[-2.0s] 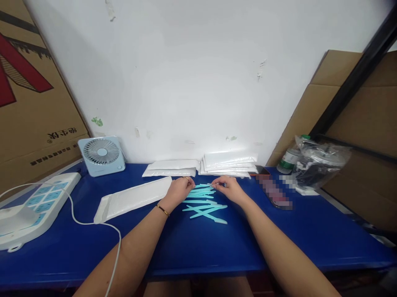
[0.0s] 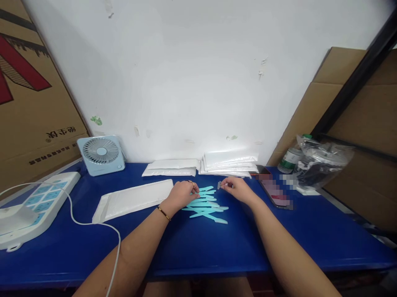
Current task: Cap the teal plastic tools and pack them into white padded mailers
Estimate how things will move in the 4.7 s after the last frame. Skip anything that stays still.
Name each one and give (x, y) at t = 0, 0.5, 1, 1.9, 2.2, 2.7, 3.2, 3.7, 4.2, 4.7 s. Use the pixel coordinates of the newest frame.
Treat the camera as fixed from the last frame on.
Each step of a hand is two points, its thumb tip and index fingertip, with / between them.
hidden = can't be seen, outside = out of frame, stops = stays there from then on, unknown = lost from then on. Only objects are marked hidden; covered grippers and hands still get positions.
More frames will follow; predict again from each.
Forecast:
left hand: (200, 197)/(198, 195) (194, 191)/(192, 193) (196, 188)/(195, 189) (195, 195)/(194, 195) (193, 197)/(191, 197) (192, 189)/(192, 192) (193, 187)/(193, 189) (199, 190)/(198, 192) (195, 193)/(195, 192) (193, 188)/(193, 192)
right hand: (223, 188)/(220, 188) (218, 184)/(219, 186) (219, 186)/(221, 184) (229, 181)/(228, 179) (231, 191)/(235, 192) (231, 190)/(230, 191) (221, 184)/(221, 182) (215, 187)/(214, 189) (234, 185)/(234, 184) (233, 194)/(232, 192)

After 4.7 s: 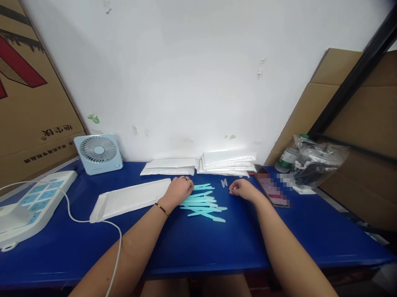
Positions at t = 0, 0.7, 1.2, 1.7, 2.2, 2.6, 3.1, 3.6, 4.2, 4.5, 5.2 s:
right hand: (231, 193)/(231, 191) (216, 189)/(216, 188) (216, 189)/(216, 187) (216, 189)/(215, 187) (214, 189)/(215, 188) (227, 179)/(225, 179) (227, 185)/(227, 184) (224, 185)/(222, 186) (220, 185)/(218, 186) (217, 188)/(216, 189) (221, 181)/(220, 175)

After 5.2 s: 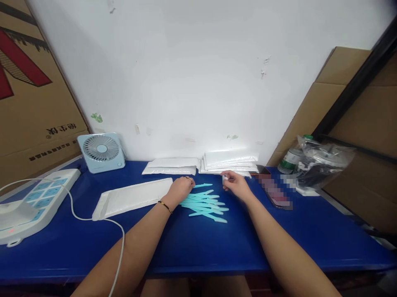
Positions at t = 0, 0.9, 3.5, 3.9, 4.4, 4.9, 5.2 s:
white padded mailer: (133, 197) (133, 197) (134, 200) (180, 167) (192, 185) stops
bunch of teal plastic tools: (204, 205) (204, 205) (225, 175) (223, 177) (229, 178) (245, 171) (234, 170)
left hand: (192, 184)/(193, 188) (196, 182)/(197, 186) (160, 192)/(160, 180) (164, 158)/(161, 155) (198, 203)/(198, 162) (197, 190)/(202, 175) (204, 186)/(206, 172)
right hand: (223, 182)/(221, 175) (219, 181)/(220, 180) (216, 171)/(217, 172) (211, 175)/(211, 174) (217, 181)/(226, 182) (247, 158)/(244, 163) (228, 161)/(223, 165)

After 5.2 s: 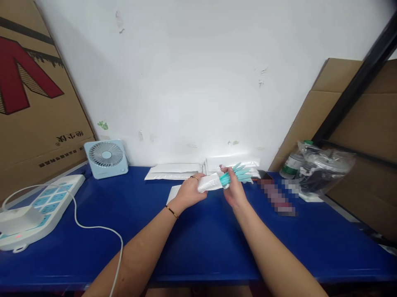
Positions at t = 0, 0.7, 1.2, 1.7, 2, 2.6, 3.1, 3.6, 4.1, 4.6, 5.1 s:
white padded mailer: (195, 188) (193, 179) (204, 177) (202, 224) (201, 221) (185, 171) (175, 160) (177, 163) stops
white padded mailer: (231, 161) (231, 161) (231, 161) (231, 161) (231, 161) (231, 161) (231, 161) (230, 163) (196, 200) (198, 185) (181, 174)
bunch of teal plastic tools: (236, 176) (203, 153) hidden hidden hidden hidden hidden hidden hidden hidden hidden
bunch of teal plastic tools: hidden hidden hidden hidden hidden hidden hidden hidden hidden (230, 212) (214, 206)
left hand: (206, 192)/(208, 177) (200, 175)/(195, 163) (204, 186)/(204, 162) (214, 273)/(211, 267) (199, 246)/(202, 242) (181, 250)/(181, 232) unknown
right hand: (230, 167)/(225, 171) (196, 150)/(198, 151) (226, 180)/(223, 176) (217, 261)/(215, 259) (215, 255)/(210, 245) (203, 164)/(201, 167) (198, 160)/(198, 156) (244, 160)/(241, 157) (221, 210)/(214, 200) (217, 223)/(212, 191) (214, 218)/(209, 196)

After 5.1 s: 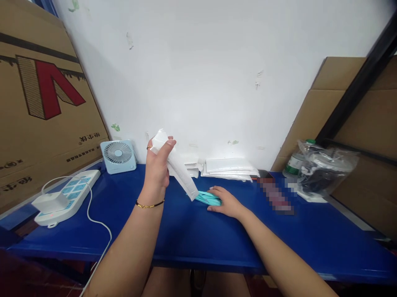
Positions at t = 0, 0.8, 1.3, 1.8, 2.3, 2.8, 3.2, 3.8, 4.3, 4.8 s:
white padded mailer: (176, 167) (140, 187) (138, 193) stops
bunch of teal plastic tools: (208, 199) (199, 201) (195, 203) (192, 202) stops
left hand: (172, 141)/(167, 135) (175, 180)/(170, 165) (187, 191)/(185, 194) (198, 187)/(198, 188) (200, 197)/(198, 197) (197, 192)/(195, 188) (198, 197)/(195, 196) (203, 199)/(201, 199) (197, 195)/(196, 193) (195, 191)/(193, 193)
right hand: (209, 210)/(207, 192) (207, 213)/(201, 196) (203, 217)/(197, 200) (212, 188)/(211, 189) (211, 198)/(212, 197) (218, 193)/(220, 193) (214, 198)/(217, 199) (214, 203)/(217, 202) (214, 196)/(217, 196) (219, 193)/(220, 193)

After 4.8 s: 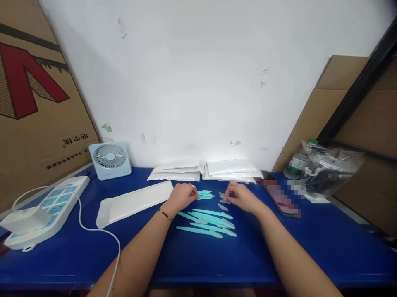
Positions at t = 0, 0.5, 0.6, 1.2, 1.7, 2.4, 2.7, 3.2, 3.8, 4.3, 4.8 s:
left hand: (199, 198)/(196, 199) (207, 207)/(205, 209) (202, 201)/(200, 204) (209, 217)/(205, 215) (198, 198)/(195, 200) (203, 208)/(202, 210) (199, 201)/(198, 199) (201, 202)/(201, 205) (196, 212)/(195, 211) (205, 221)/(203, 213) (198, 204)/(197, 206)
right hand: (225, 199)/(226, 199) (225, 210)/(226, 210) (226, 204)/(227, 206) (226, 214)/(227, 213) (228, 200)/(228, 201) (223, 210)/(224, 209) (225, 205)/(226, 203) (223, 202)/(223, 204) (217, 202)/(216, 202) (226, 192)/(225, 188) (223, 204)/(224, 208)

